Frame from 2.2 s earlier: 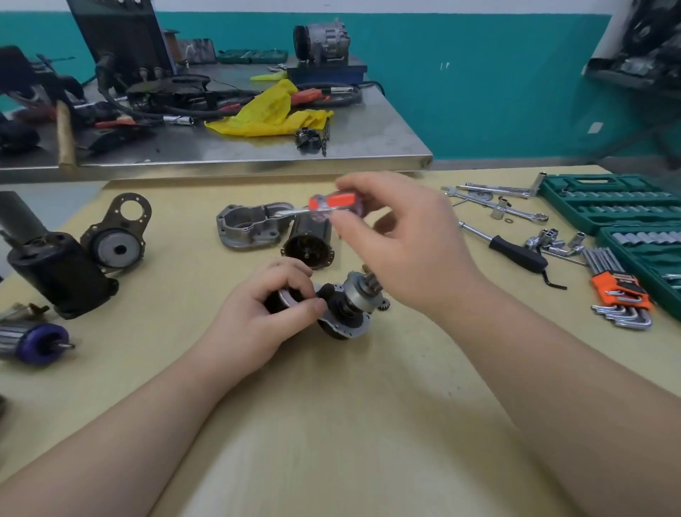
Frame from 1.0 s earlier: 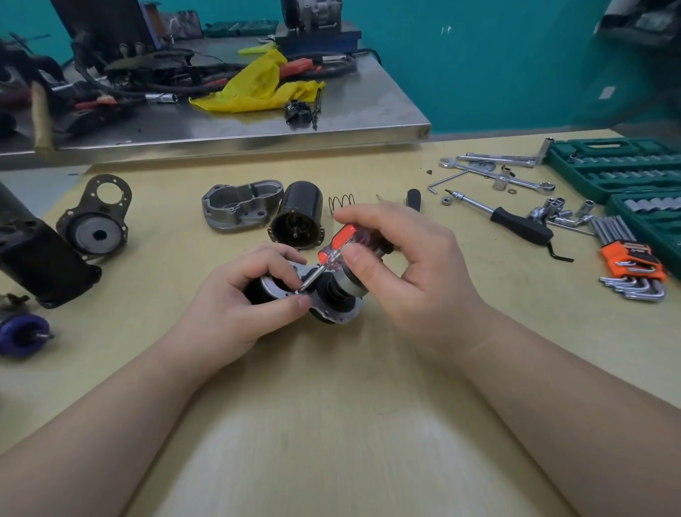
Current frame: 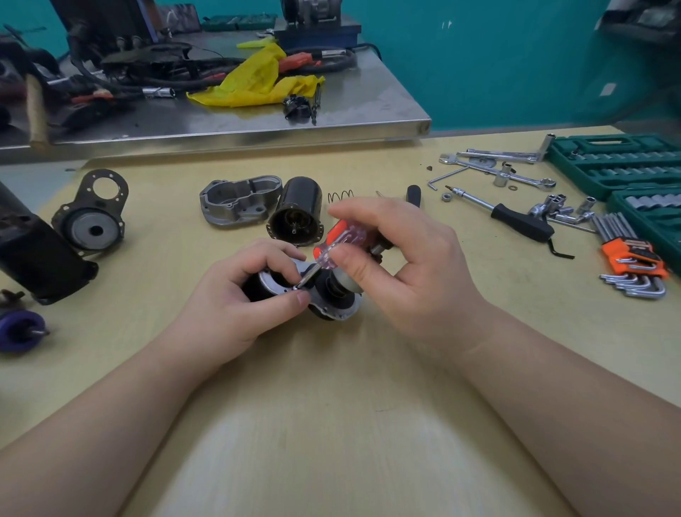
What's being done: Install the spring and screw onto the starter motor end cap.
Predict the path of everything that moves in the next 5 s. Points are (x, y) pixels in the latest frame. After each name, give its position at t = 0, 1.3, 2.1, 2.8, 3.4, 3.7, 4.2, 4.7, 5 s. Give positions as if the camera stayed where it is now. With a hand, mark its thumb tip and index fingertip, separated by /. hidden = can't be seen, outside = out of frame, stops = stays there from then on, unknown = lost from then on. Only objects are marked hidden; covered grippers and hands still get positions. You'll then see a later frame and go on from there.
left hand: (305, 296)/(293, 285) (306, 298)/(293, 287) (306, 298)/(292, 290) (312, 313)/(291, 288) stops
right hand: (343, 241)/(339, 209) (359, 237)/(343, 212) (351, 240)/(343, 218) (352, 237)/(343, 211) (349, 235)/(341, 216) (348, 239)/(343, 213) (345, 239)/(342, 217) (344, 238)/(342, 219) (352, 238)/(345, 211)

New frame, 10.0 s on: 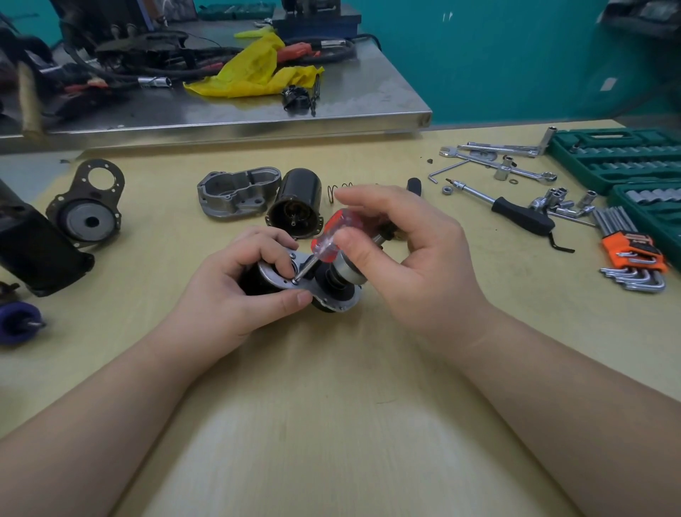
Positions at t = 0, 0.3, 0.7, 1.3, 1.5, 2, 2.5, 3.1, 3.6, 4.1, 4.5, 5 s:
stubby screwdriver with red and clear handle: (329, 239) (330, 238) (331, 238) (329, 241) (330, 239) (329, 236) (329, 236) (328, 237) (330, 241) (374, 192) (471, 173) (462, 183)
left hand: (309, 297)/(288, 279) (308, 297)/(287, 279) (307, 298)/(287, 280) (308, 299)/(286, 280) (309, 297)/(288, 280) (308, 297)/(287, 280) (307, 294)/(286, 278) (306, 292)/(285, 277) (306, 294)/(286, 278) (301, 286)/(299, 248) (300, 292)/(300, 259) (301, 295)/(301, 260)
right hand: (347, 232)/(341, 202) (354, 229)/(344, 200) (355, 235)/(343, 204) (341, 231)/(338, 205) (355, 232)/(342, 204) (351, 235)/(340, 203) (348, 233)/(336, 202) (342, 237)/(331, 201) (342, 242)/(334, 209) (392, 198)/(384, 164) (465, 183)/(474, 148) (433, 223)/(406, 212)

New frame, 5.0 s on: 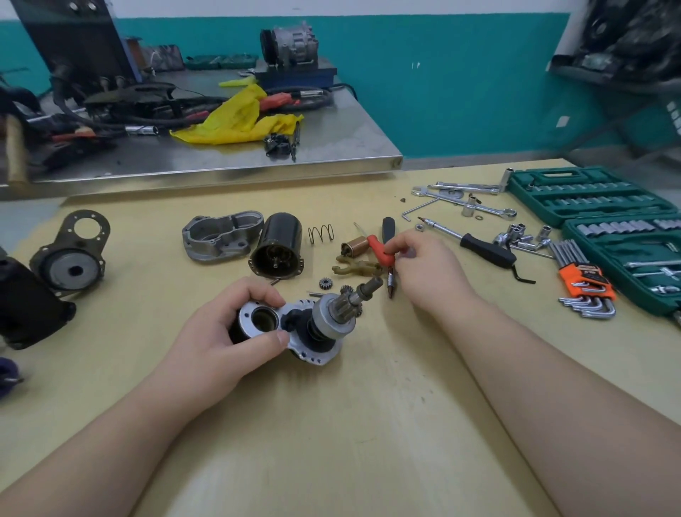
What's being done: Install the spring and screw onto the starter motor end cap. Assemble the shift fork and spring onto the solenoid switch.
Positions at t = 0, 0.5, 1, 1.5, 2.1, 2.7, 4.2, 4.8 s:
stubby screwdriver with red and clear handle: (428, 229) (422, 239) (415, 249) stops
starter housing with solenoid and pinion shaft: (304, 325) (300, 326) (282, 312) (147, 255) (167, 275) (176, 276) hidden hidden
copper solenoid plunger: (355, 247) (355, 247) (355, 247) (355, 247) (355, 247) (355, 247) (355, 247) (389, 224)
left hand: (283, 340)/(282, 304) (302, 367)/(287, 292) (285, 354)/(268, 297) (175, 267)/(129, 259) (192, 298)/(150, 278) (205, 301)/(162, 277) (363, 232)/(351, 212) (395, 211)/(392, 211)
right hand: (406, 261)/(381, 252) (391, 256)/(375, 249) (361, 270)/(346, 262) (352, 273)/(338, 265) (353, 272)/(339, 264) (353, 271)/(339, 263) (390, 247)/(378, 239) (388, 228)/(399, 205)

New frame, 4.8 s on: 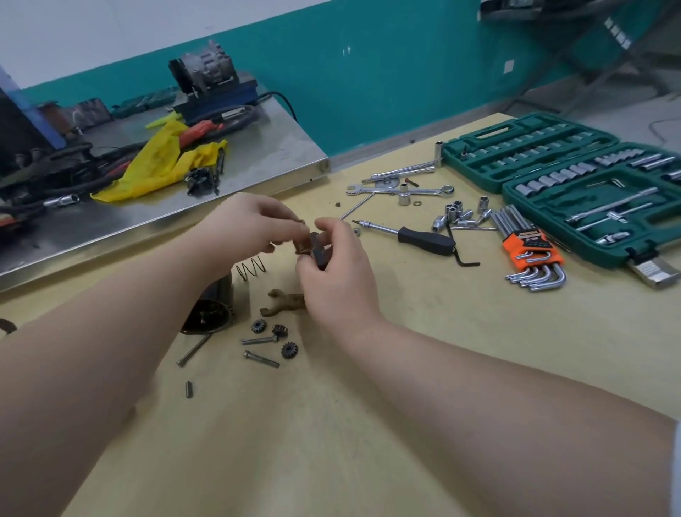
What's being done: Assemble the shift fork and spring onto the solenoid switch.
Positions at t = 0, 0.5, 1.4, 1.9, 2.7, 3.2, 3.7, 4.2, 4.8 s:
wire coil spring: (250, 269) (251, 271) (205, 348) (191, 366) (196, 380) (212, 375) (203, 369) (197, 368) (184, 369)
copper solenoid plunger: (310, 244) (315, 247) (275, 285) (229, 346) (221, 359) (224, 354) (210, 361) (205, 360) (191, 360)
tan plastic shift fork: (285, 303) (285, 303) (285, 303) (285, 303) (285, 303) (285, 303) (285, 303) (288, 301) (248, 303)
left hand: (309, 230)/(306, 231) (273, 257)/(266, 229) (224, 370)/(216, 339) (211, 380)/(199, 350) (218, 392)/(213, 348) (225, 392)/(223, 366) (216, 384)/(209, 357) (212, 381)/(204, 355) (201, 376)/(190, 351)
right hand: (303, 251)/(311, 222) (303, 245)/(311, 226) (259, 293)/(268, 275) (213, 367)/(199, 345) (217, 359)/(209, 338) (204, 372)/(196, 339) (277, 288)/(259, 279) (292, 310)/(296, 292) (258, 303)/(246, 281)

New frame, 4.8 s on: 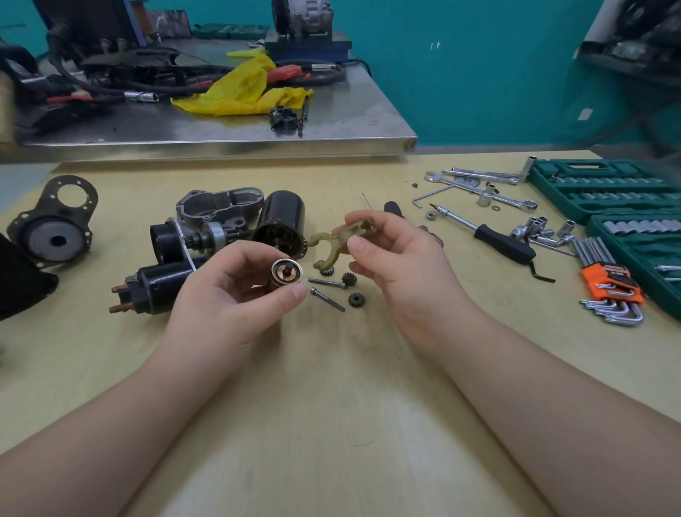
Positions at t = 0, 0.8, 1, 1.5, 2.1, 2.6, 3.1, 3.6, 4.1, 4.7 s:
wire coil spring: (279, 278) (267, 281) (268, 285) (271, 294) (275, 297) (275, 299) (276, 284) (281, 272) (277, 263) (277, 258)
copper solenoid plunger: (285, 273) (275, 275) (276, 281) (282, 290) (284, 293) (285, 294) (283, 279) (287, 268) (284, 261) (283, 257)
tan plastic shift fork: (340, 241) (351, 268) (340, 267) (342, 271) (335, 276) (331, 278) (325, 277) (322, 270) (316, 269) (313, 266)
left hand: (304, 288)/(290, 264) (300, 289)/(281, 262) (303, 293)/(279, 261) (308, 305)/(288, 270) (314, 313)/(295, 272) (314, 312)/(291, 273) (306, 303)/(295, 259) (301, 291)/(299, 255) (293, 277)/(296, 248) (292, 269)/(302, 247)
right hand: (351, 244)/(347, 219) (348, 246)/(335, 244) (337, 254)/(329, 246) (336, 261)/(341, 266) (329, 268)/(321, 261) (326, 273)/(314, 264) (329, 268)/(322, 272) (331, 261)/(322, 267) (325, 261)/(312, 273) (326, 258)/(316, 286)

